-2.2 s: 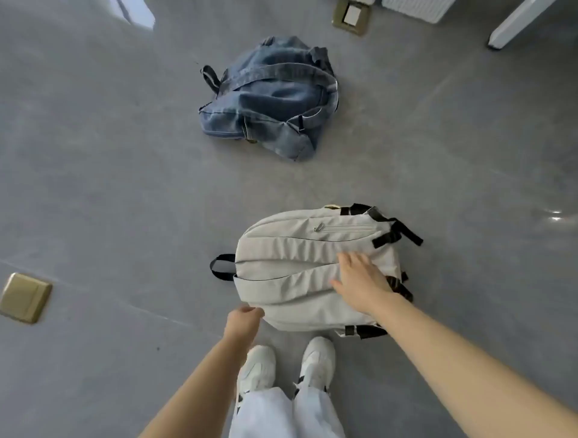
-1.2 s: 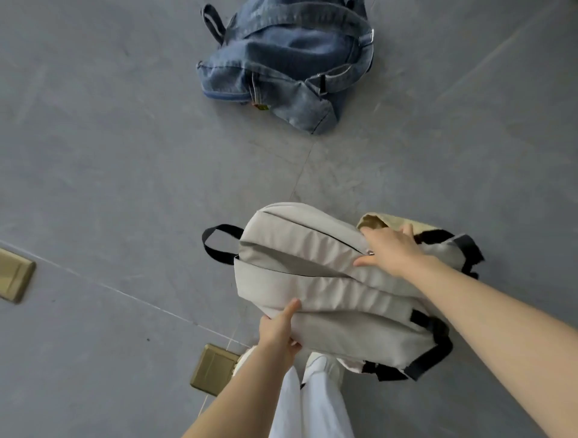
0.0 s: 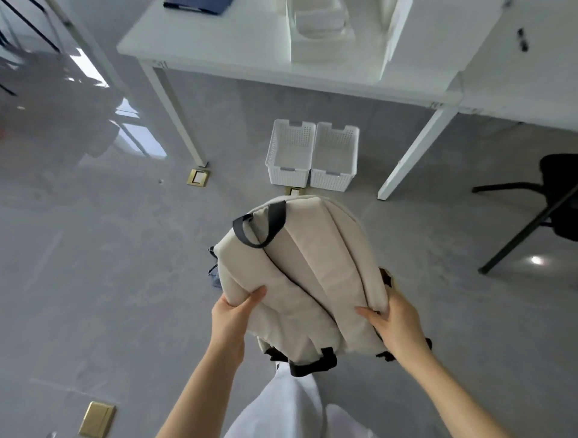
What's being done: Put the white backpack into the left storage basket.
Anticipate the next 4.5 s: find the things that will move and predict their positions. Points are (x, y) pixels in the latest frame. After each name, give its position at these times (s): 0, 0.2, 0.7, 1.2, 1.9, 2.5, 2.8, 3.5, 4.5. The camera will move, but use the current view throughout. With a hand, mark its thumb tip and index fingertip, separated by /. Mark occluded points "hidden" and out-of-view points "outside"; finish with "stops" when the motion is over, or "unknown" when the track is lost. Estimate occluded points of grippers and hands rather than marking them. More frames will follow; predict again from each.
white backpack: (305, 280) (321, 249) (352, 160) (325, 144) (306, 149) (291, 142) (279, 141) (291, 145) (289, 124)
left hand: (267, 292)/(258, 285) (282, 247)/(271, 245) (324, 161)/(316, 170) (319, 156)/(313, 164) (300, 157)/(298, 158) (268, 139)/(260, 141) (270, 142)/(265, 142) (292, 160)/(287, 138) (281, 148)/(278, 141)
right hand: (354, 307)/(366, 295) (368, 269)/(380, 259) (395, 165)/(401, 164) (366, 134)/(363, 131) (326, 134)/(324, 130) (299, 113)/(294, 107) (295, 119)/(293, 118) (293, 123)/(295, 125) (300, 99)/(299, 98)

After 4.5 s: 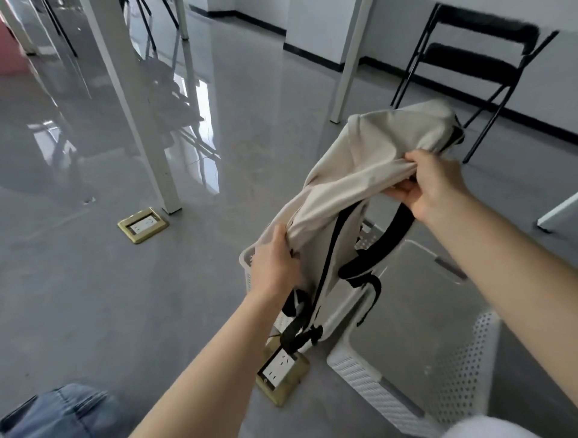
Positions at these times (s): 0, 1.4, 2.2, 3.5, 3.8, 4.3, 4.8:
white backpack: (339, 208) (325, 243) (294, 242) (308, 240) (336, 236) (367, 229) (356, 243)
left hand: (288, 255)/(290, 236) (302, 203)/(298, 213) (262, 229)/(265, 222) (290, 231)/(270, 188) (342, 265)/(362, 236) (352, 168)/(347, 183) (343, 260)/(336, 243)
right hand: (402, 157)/(400, 154) (304, 318)/(304, 299) (338, 309)/(350, 273) (327, 244)/(325, 236) (341, 191)/(339, 202) (410, 196)/(404, 193) (405, 193)/(387, 193)

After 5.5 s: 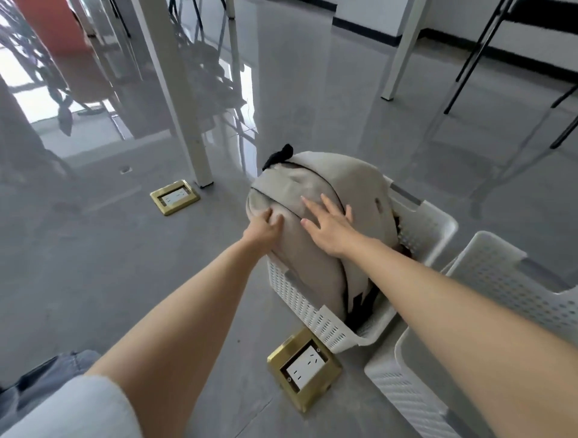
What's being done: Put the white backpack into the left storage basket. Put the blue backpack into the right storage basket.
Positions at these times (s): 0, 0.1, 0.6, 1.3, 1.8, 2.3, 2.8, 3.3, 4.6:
white backpack: (325, 230) (331, 234) (338, 228) stops
blue denim backpack: (45, 381) (45, 381) (45, 381) outside outside hidden (231, 299) (547, 371) outside
left hand: (281, 212)/(272, 207) (278, 218)/(273, 221) (105, 351)/(122, 339) outside outside outside (166, 185)/(157, 179) (449, 290)/(436, 297) outside
right hand: (302, 219)/(302, 196) (304, 224)/(302, 198) (176, 307)/(189, 286) outside/(100, 374) (56, 430)/outside (78, 270)/(73, 291) (367, 115)/(363, 123) outside outside/(575, 293)

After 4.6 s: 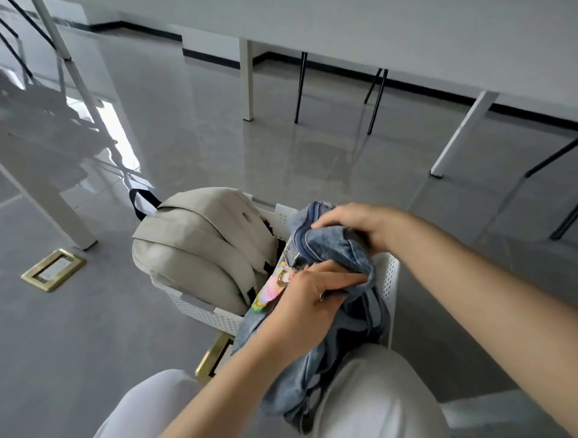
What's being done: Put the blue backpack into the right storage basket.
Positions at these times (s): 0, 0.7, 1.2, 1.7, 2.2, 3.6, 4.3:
blue denim backpack: (325, 303) (352, 274) (356, 287) (354, 291) (368, 306) (356, 282) (332, 290)
left hand: (339, 290)/(365, 274) (308, 308)/(297, 282) (334, 337)/(320, 333) (296, 262)/(298, 274) (359, 262)/(353, 288) (312, 298)/(314, 298) (318, 233)/(328, 234)
right hand: (307, 233)/(312, 244) (375, 176)/(373, 179) (379, 240)/(377, 230) (362, 234)/(360, 245) (382, 279)/(395, 269) (391, 220)/(399, 212) (357, 247)/(346, 231)

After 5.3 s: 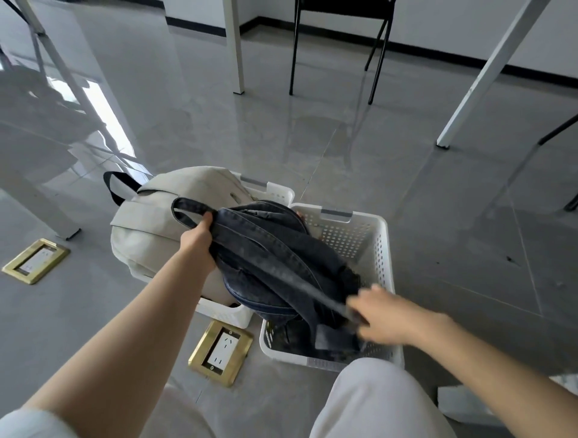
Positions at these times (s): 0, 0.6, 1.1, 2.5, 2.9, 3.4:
blue denim backpack: (284, 275) (281, 273) (318, 273) (339, 251) (285, 275) (288, 266)
left hand: (215, 209)/(220, 223) (224, 210)/(231, 224) (299, 190)/(305, 204) (307, 251)/(308, 278) (244, 298)/(244, 279) (272, 355)/(253, 296)
right hand: (355, 329)/(354, 319) (311, 295)/(313, 284) (341, 225)/(343, 213) (380, 166)/(360, 156) (260, 200)/(265, 188) (298, 212)/(295, 207)

